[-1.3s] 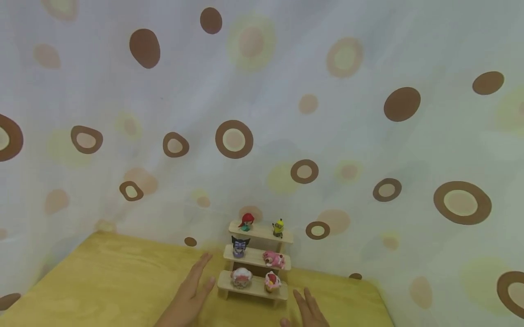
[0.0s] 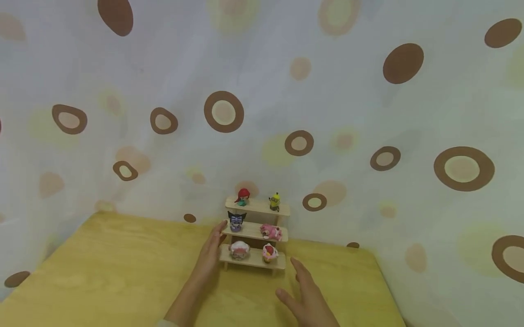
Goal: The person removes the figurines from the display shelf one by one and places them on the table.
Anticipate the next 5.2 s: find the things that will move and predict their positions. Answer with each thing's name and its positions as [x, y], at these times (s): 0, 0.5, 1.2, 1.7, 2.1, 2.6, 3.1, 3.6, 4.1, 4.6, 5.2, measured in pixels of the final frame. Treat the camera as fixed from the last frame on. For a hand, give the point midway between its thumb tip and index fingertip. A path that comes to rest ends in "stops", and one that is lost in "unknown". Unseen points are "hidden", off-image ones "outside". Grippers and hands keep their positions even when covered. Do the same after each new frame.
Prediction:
strawberry cupcake figurine: [270, 253] [270, 253] [270, 253] [271, 251] [268, 257] [248, 266] [230, 282] stops
left hand: [229, 223] [236, 231] [234, 237] stops
right hand: [288, 268] [288, 261] [279, 244] [278, 246] [276, 252] [257, 263] [240, 275] [242, 271] [260, 249] [249, 241] [250, 242]

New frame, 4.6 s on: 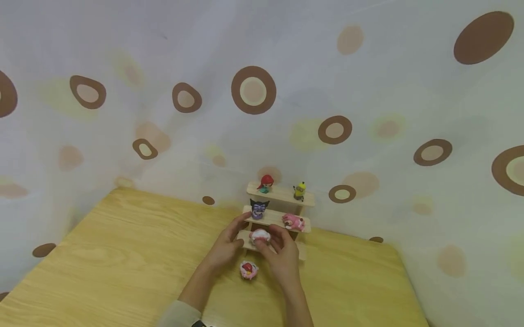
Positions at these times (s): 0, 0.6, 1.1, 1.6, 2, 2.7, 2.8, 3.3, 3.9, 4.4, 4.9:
pink and white cake figurine: [260, 237] [266, 238] [284, 250] [278, 271] [277, 272] [274, 278] stops
right hand: [269, 231] [270, 232] [285, 243] [280, 264] [278, 267] [276, 272] [275, 273] [273, 269] [303, 242] [309, 224] [306, 221]

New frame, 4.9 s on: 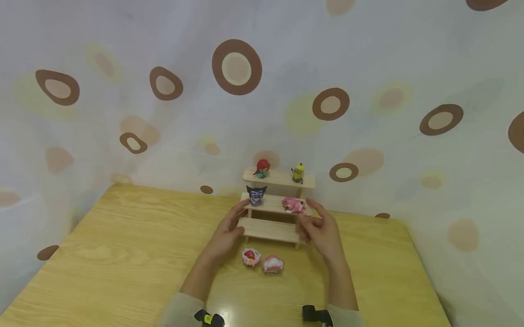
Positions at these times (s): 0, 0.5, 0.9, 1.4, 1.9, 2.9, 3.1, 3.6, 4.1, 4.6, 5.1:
pink bear figurine: [294, 206] [296, 211] [302, 219] [310, 249] [304, 270] [303, 271] [301, 271] [296, 275] stops
right hand: [307, 206] [307, 212] [312, 221] [319, 249] [314, 266] [313, 269] [313, 265] [295, 220] [272, 199] [263, 196] [263, 195]

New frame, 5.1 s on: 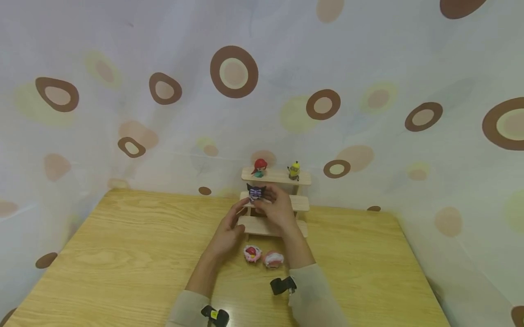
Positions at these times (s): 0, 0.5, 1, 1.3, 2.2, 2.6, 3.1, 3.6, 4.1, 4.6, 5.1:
black and purple Kuromi figurine: [255, 193] [260, 194] [283, 204] [304, 212] [337, 254] [335, 267] [332, 267] stops
right hand: [261, 193] [264, 194] [288, 203] [306, 212] [336, 251] [335, 263] [331, 261] [329, 225] [312, 182] [302, 168] [301, 168]

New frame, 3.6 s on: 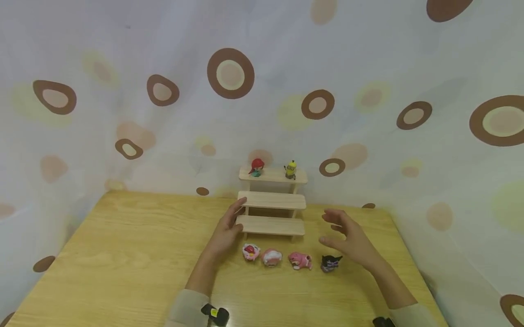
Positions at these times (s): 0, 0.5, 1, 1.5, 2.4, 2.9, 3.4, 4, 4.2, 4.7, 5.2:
yellow Pikachu figurine: [291, 169] [291, 169] [293, 165] [292, 166] [340, 178] [376, 203] [369, 236] [359, 264] stops
right hand: [326, 222] [309, 180] [299, 167] [297, 167] [344, 178] [376, 203] [368, 232] [358, 260] [357, 259] stops

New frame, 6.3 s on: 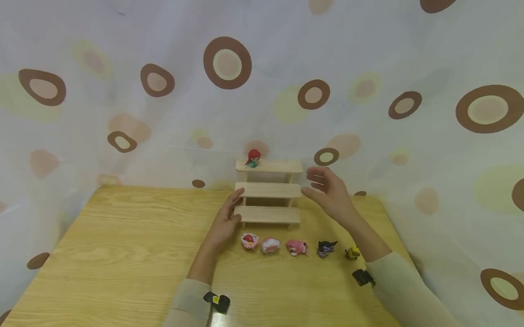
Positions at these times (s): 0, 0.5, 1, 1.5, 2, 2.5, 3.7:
red-haired mermaid figurine: [253, 158] [253, 158] [253, 158] [254, 159] [260, 162] [277, 175] [352, 221]
right hand: [310, 181] [282, 163] [268, 159] [259, 154] [266, 158] [282, 172] [354, 217]

